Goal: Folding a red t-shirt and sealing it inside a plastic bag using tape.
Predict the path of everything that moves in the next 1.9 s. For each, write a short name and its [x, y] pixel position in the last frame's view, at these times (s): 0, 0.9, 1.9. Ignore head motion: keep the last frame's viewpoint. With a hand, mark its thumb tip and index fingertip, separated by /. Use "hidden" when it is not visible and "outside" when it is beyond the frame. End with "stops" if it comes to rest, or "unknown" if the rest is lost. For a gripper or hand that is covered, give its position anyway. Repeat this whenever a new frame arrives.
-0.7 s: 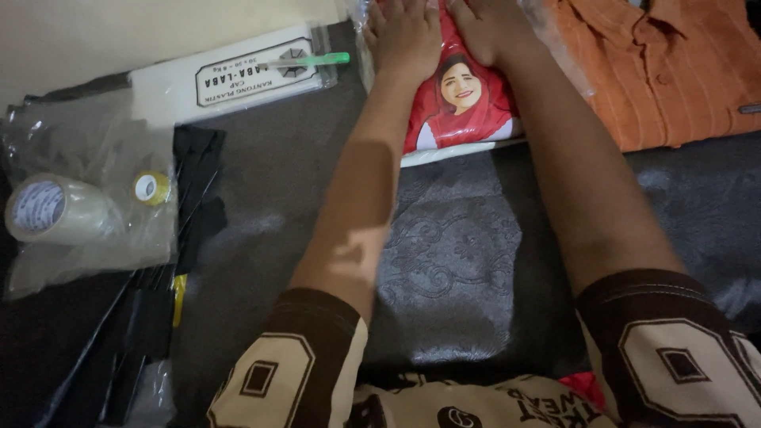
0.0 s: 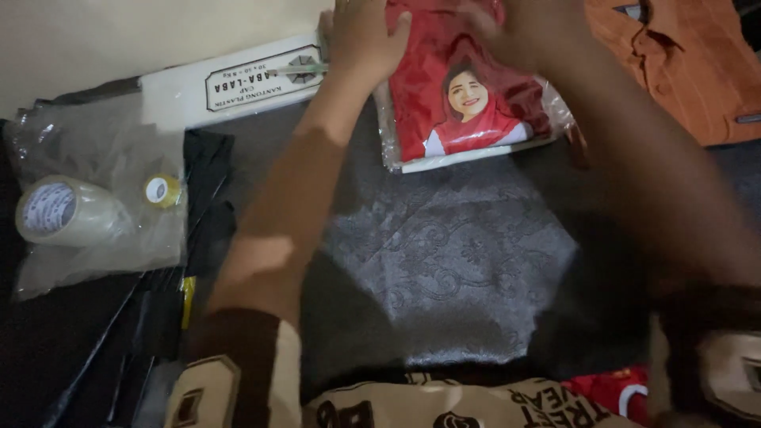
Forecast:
left hand: [402, 17]/outside [379, 79]/[367, 61] [409, 82]/[380, 56]
right hand: [464, 32]/[477, 1] [473, 138]/[468, 97] [483, 148]/[487, 89]

